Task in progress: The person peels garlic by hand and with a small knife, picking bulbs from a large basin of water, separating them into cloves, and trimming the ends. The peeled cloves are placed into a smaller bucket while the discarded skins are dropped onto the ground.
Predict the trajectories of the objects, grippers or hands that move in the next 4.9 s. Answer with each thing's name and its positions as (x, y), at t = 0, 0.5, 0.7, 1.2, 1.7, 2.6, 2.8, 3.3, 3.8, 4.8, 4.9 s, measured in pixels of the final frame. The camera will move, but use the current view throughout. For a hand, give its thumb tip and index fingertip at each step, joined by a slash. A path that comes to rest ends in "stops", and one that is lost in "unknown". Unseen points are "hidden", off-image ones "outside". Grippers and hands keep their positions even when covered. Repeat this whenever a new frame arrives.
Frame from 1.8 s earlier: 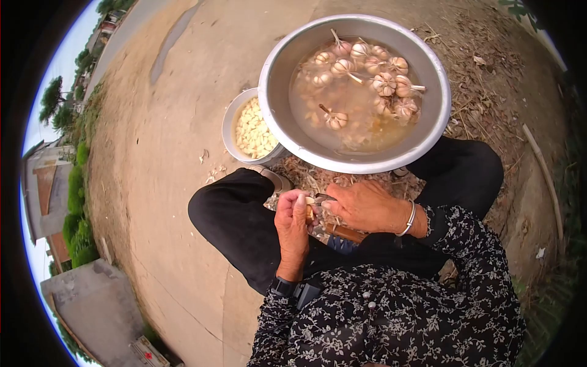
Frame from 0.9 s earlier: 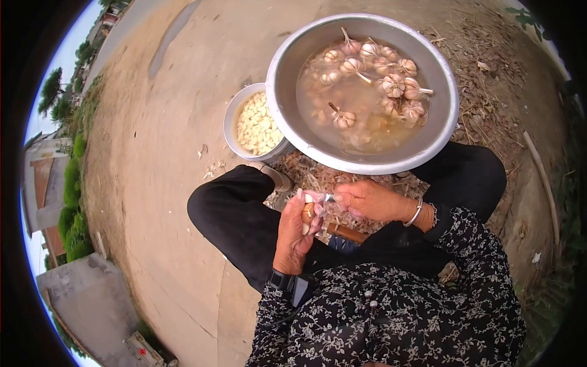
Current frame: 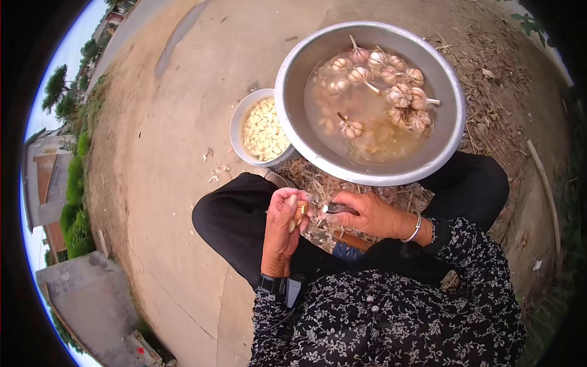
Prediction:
small metal garlic knife: (338, 209) (338, 225) (338, 219) (340, 212) (350, 200) (338, 219) (338, 222) (336, 234) (332, 224) (340, 228) (341, 223)
handful of garlic cloves: (300, 211) (324, 230) (327, 233) (334, 240) (322, 230) (311, 228) (311, 228) (316, 237) (320, 229) (311, 230) (313, 227)
left hand: (293, 197)/(296, 190) (346, 239)/(330, 209) (337, 235)/(326, 219) (331, 230)/(328, 222) (316, 218)/(322, 214) (323, 230)/(320, 220) (323, 231)/(321, 223) (325, 236)/(322, 232) (328, 229)/(329, 220) (325, 231)/(316, 220) (326, 228)/(318, 217)
right hand: (335, 220)/(340, 210) (337, 244)/(324, 221) (335, 239)/(329, 223) (337, 230)/(333, 228) (341, 219)/(339, 216) (344, 227)/(349, 219) (344, 229)/(349, 221) (348, 240)/(354, 230) (343, 228)/(349, 226) (346, 232)/(355, 229) (346, 230)/(356, 225)

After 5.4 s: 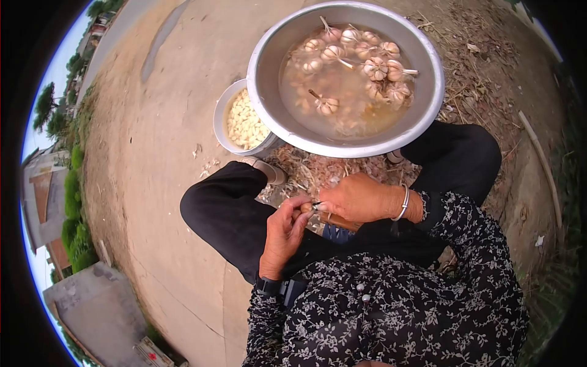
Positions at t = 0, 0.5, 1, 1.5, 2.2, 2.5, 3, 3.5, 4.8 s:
small metal garlic knife: (316, 206) (322, 208) (312, 196) (313, 203) (326, 188) (318, 184) (312, 193) (314, 217) (310, 200)
handful of garlic cloves: (305, 208) (284, 202) (296, 201) (302, 212) (247, 165) (273, 191) (295, 198) (308, 217) hidden
left hand: (310, 211)/(305, 201) (283, 198)/(284, 189) (299, 202)/(292, 196) (295, 202)/(306, 199) (240, 150)/(249, 148) (267, 174)/(275, 170) (297, 186)/(299, 187) (303, 192)/(311, 199) (307, 211)/(308, 194)
right hand: (328, 208)/(338, 201) (330, 211)/(341, 206) (319, 202)/(330, 198) (322, 206)/(331, 209) (330, 193)/(338, 191) (320, 192)/(330, 188) (319, 201)/(330, 193) (327, 217)/(330, 208) (320, 211)/(327, 200)

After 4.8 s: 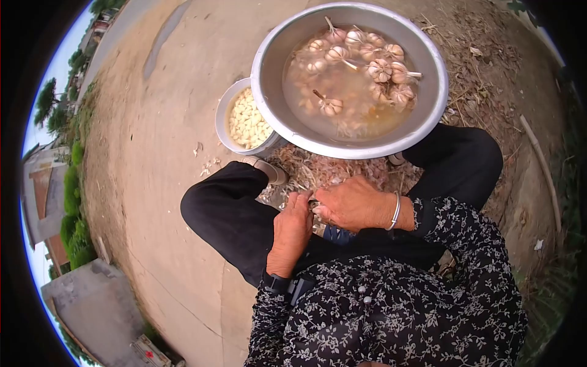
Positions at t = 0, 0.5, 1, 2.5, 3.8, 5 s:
small metal garlic knife: (313, 201) (327, 197) (318, 198) (336, 193) (320, 177) (288, 171)
handful of garlic cloves: hidden (302, 211) (296, 205) (284, 205) (314, 194) (280, 196)
left hand: (309, 212)/(310, 195) (310, 211)/(304, 204) (303, 206)/(300, 195) (281, 201)/(294, 192) (315, 195)/(318, 187) (277, 198)/(275, 184)
right hand: (323, 212)/(329, 201) (336, 200)/(342, 198) (324, 203)/(334, 198) (337, 195)/(347, 200) (325, 192)/(331, 184) (287, 182)/(299, 177)

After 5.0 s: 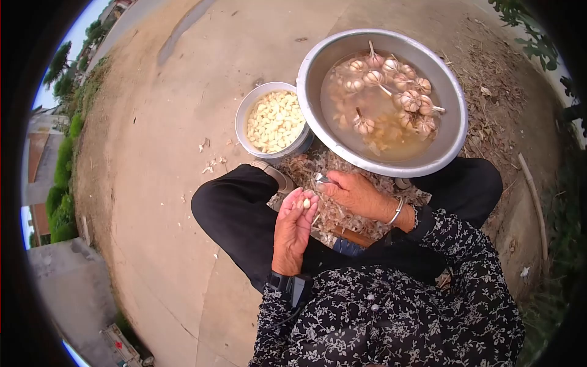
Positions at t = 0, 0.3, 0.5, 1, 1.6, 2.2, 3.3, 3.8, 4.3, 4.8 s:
small metal garlic knife: (324, 179) (334, 189) (346, 181) (293, 150) (440, 145) (413, 107) (422, 116) (401, 125) (400, 138) (399, 152)
handful of garlic cloves: (306, 203) (320, 199) (333, 199) hidden hidden hidden hidden hidden hidden hidden
garlic bulb with brown stem: (364, 126) (364, 126) (364, 126) (364, 126) (367, 127) (401, 125) (414, 134) (413, 129) (409, 122) (422, 133)
cluster of unpeeled garlic cloves: hidden hidden hidden hidden hidden hidden (355, 119) (383, 129) (388, 140) (375, 178)
left hand: (305, 204)/(302, 191) (321, 199)/(317, 183) (321, 193)/(317, 180) (318, 206)/(312, 197) (362, 116)/(357, 110) (409, 134)/(406, 111) (346, 110)/(352, 113) (385, 124)/(384, 131) (378, 123)/(380, 129) (385, 176)/(373, 161)
right hand: (323, 189)/(332, 186) (330, 200)/(334, 198) (340, 193)/(337, 197) (293, 164)/(300, 158) (436, 153)/(435, 154) (413, 117)/(404, 121) (415, 121)/(419, 113) (393, 136)/(399, 134) (414, 113)/(411, 124) (396, 164)/(388, 176)

